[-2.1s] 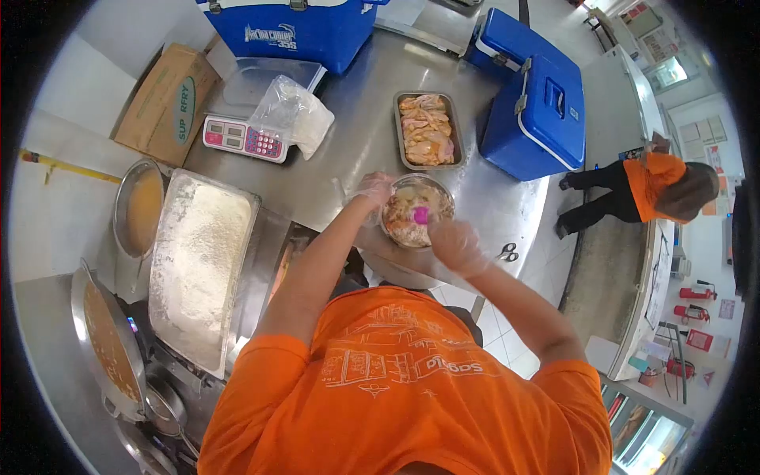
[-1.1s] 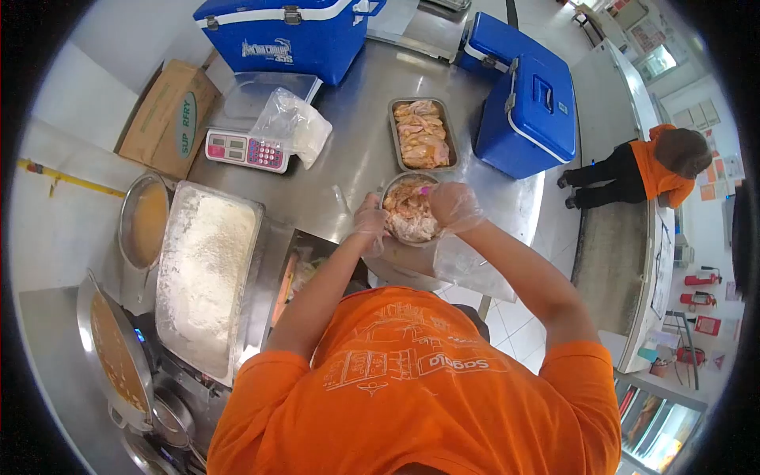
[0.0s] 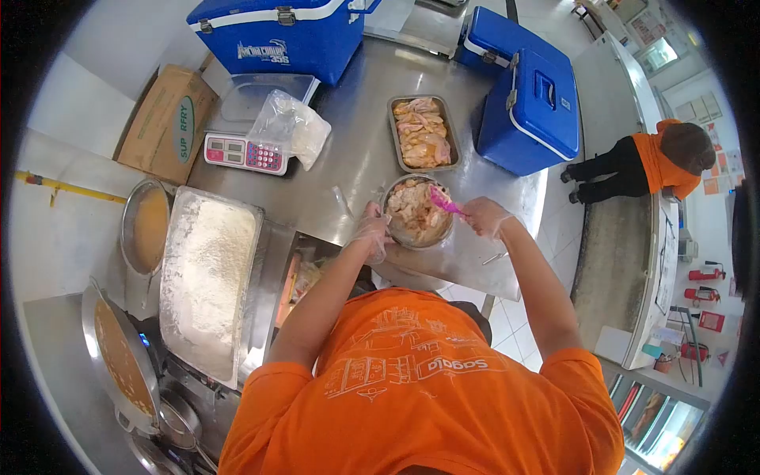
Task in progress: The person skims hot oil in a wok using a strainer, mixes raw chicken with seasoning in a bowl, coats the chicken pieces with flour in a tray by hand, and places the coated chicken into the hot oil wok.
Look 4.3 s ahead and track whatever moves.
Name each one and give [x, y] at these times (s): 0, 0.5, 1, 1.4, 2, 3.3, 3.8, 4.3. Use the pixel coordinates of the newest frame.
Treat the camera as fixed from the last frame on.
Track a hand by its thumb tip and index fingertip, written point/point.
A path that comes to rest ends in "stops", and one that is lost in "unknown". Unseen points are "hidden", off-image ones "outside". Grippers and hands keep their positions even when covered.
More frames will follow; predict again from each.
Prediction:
round steel mixing bowl: [418, 211] [416, 212] [419, 211] [418, 209] [540, 222] [410, 210] stops
pink plastic spoon: [446, 204] [439, 215] [441, 204] [442, 198] [553, 220] [419, 204] [401, 204] [410, 226]
batch of seasoned chicken pieces: [417, 209] [415, 213] [418, 212] [416, 209] [547, 223] [408, 213] [402, 219] [406, 208]
left hand: [390, 216]/[384, 212] [390, 216]/[384, 214] [391, 217]/[387, 213] [388, 213]/[383, 205] [470, 222]/[463, 214] [383, 208]/[379, 193] [381, 198]/[382, 186] [380, 218]/[373, 201]
right hand: [455, 219]/[458, 221] [436, 220]/[440, 218] [443, 224]/[450, 222] [444, 199]/[449, 201] [511, 232]/[510, 227] [428, 208]/[434, 209] [418, 211]/[417, 208] [420, 235]/[424, 233]

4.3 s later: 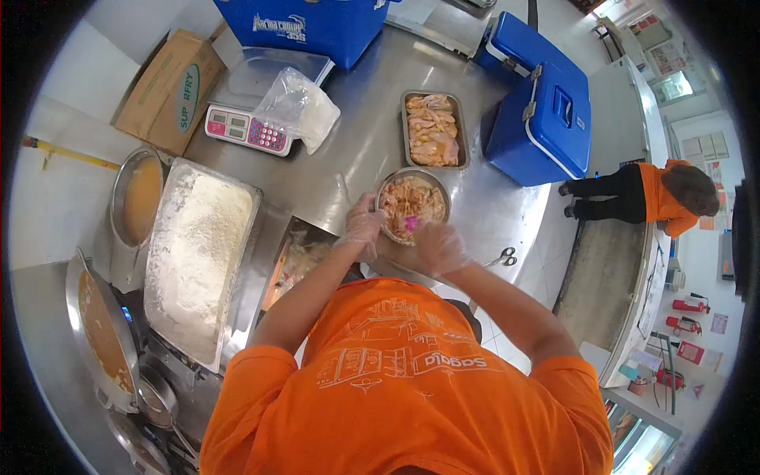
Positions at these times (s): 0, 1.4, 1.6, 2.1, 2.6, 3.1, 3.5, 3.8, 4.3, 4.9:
pink plastic spoon: [412, 224] [422, 224] [429, 210] [428, 225] [433, 216] [425, 204] [418, 194] [424, 226] hidden hidden
batch of seasoned chicken pieces: [411, 207] [410, 202] [412, 205] [409, 211] [411, 211] [407, 212] [408, 217] [433, 215] [444, 219] [436, 225]
right hand: [422, 236]/[425, 234] [430, 230]/[426, 227] [441, 216]/[443, 225] [424, 227]/[431, 224] [430, 212]/[438, 210] [430, 217]/[436, 215] [421, 203]/[426, 205] [420, 250]/[421, 244] [444, 253]/[443, 245] [449, 240]/[446, 234]

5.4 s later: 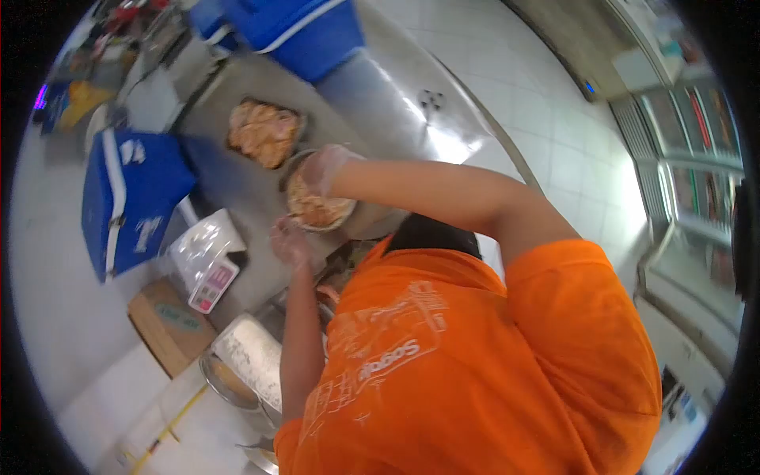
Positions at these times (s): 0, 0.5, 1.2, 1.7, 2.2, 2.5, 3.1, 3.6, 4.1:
round steel mixing bowl: [318, 190] [315, 192] [305, 199] [301, 202] [308, 198] [308, 197] [313, 193] [303, 200] [304, 200]
pink plastic spoon: hidden [291, 217] [283, 180] [326, 199] [329, 173] [320, 190] [300, 185] [282, 180] [323, 194]
batch of seasoned chicken pieces: [316, 197] [298, 201] [300, 206] [301, 192] [314, 188] [304, 201] [305, 202] [297, 208] [300, 192]
left hand: [294, 220]/[286, 219] [293, 231]/[285, 227] [300, 226]/[300, 227] [295, 227]/[298, 228] [302, 228]/[304, 231] [303, 228]/[305, 230] [307, 223]/[309, 228] [296, 226]/[299, 229] [301, 228]/[303, 232]
right hand: [323, 193]/[325, 189] [302, 213]/[307, 205] [293, 179]/[301, 174] [326, 201]/[329, 198] [327, 171]/[333, 161] [310, 186]/[314, 174] [307, 203]/[312, 195] [292, 182]/[297, 173] [328, 191]/[327, 187]

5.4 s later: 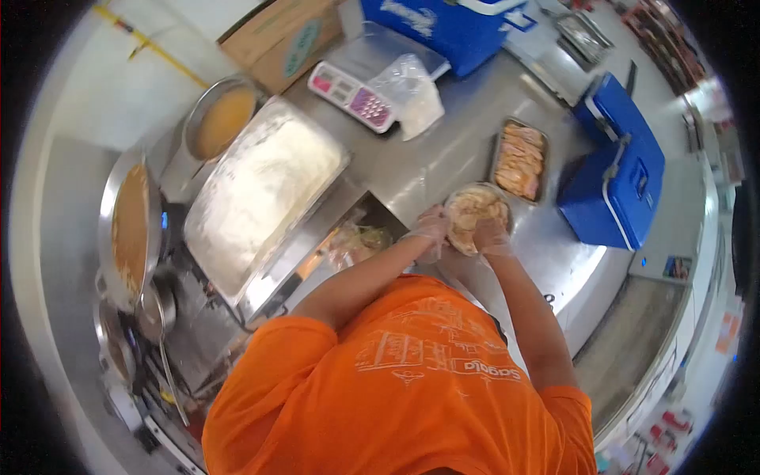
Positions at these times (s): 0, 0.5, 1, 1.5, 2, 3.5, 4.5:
round steel mixing bowl: [477, 218] [462, 218] [324, 157] [261, 143] [275, 143] [296, 144] [452, 200]
pink plastic spoon: hidden hidden [332, 132] [249, 165] [283, 158] [303, 147] hidden
batch of seasoned chicken pieces: [474, 216] [459, 218] [324, 162] [264, 142] [292, 180] hidden [294, 189]
left hand: [445, 220]/[443, 216] [440, 231]/[443, 228] [291, 182]/[296, 171] [237, 153]/[236, 152] [246, 154]/[247, 144] [269, 177]/[274, 163] [201, 277]/[202, 282]
right hand: [480, 220]/[484, 214] [501, 234]/[503, 235] [338, 139]/[348, 136] [264, 158]/[268, 158] [300, 160]/[304, 159] [310, 151]/[329, 143] [316, 144]/[324, 108]

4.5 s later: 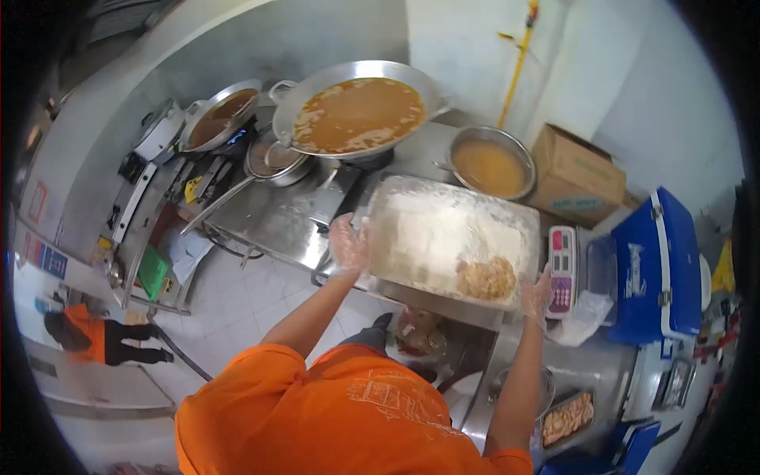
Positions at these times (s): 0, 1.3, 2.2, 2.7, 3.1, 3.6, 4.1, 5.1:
rectangular steel tray of flour: [451, 245] [248, 263] [222, 207] [228, 200] [240, 206] stops
batch of seasoned chicken pieces: [486, 279] [270, 295] [239, 232] [249, 225] [258, 238] [262, 240] [255, 238] [254, 235]
left hand: [369, 224]/[361, 225] [206, 259]/[211, 256] [181, 191]/[185, 197] [210, 207]/[212, 203] [250, 213]/[258, 215] [255, 209]/[261, 220] [252, 214]/[256, 219] [244, 215]/[251, 218]
right hand: [525, 276]/[553, 265] [288, 280]/[303, 277] [284, 227]/[293, 220] [269, 212]/[279, 209] [240, 200]/[250, 195] [255, 207]/[268, 214] [249, 214]/[268, 213] [251, 225]/[267, 227]

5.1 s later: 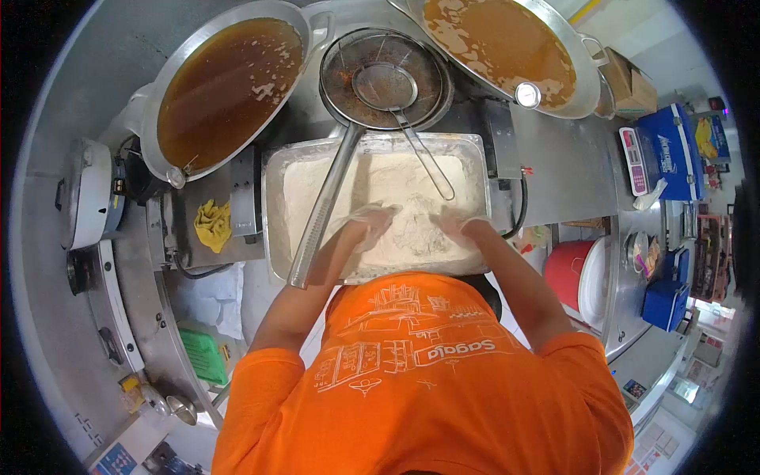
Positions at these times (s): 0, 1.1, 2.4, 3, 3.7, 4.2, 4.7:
batch of seasoned chicken pieces: [416, 232] [407, 227] [423, 214] [405, 229] [408, 230] [405, 232] [411, 221]
left hand: [401, 217]/[392, 213] [393, 207]/[391, 212] [399, 215]/[379, 199] [394, 203]/[394, 210] [392, 185]/[376, 174] [398, 205]/[403, 207] [388, 200]/[377, 195]
right hand: [427, 223]/[434, 213] [411, 225]/[426, 204] [431, 191]/[437, 182] [424, 219]/[433, 203] [405, 184]/[411, 173] [418, 222]/[420, 210] [423, 177]/[433, 172]

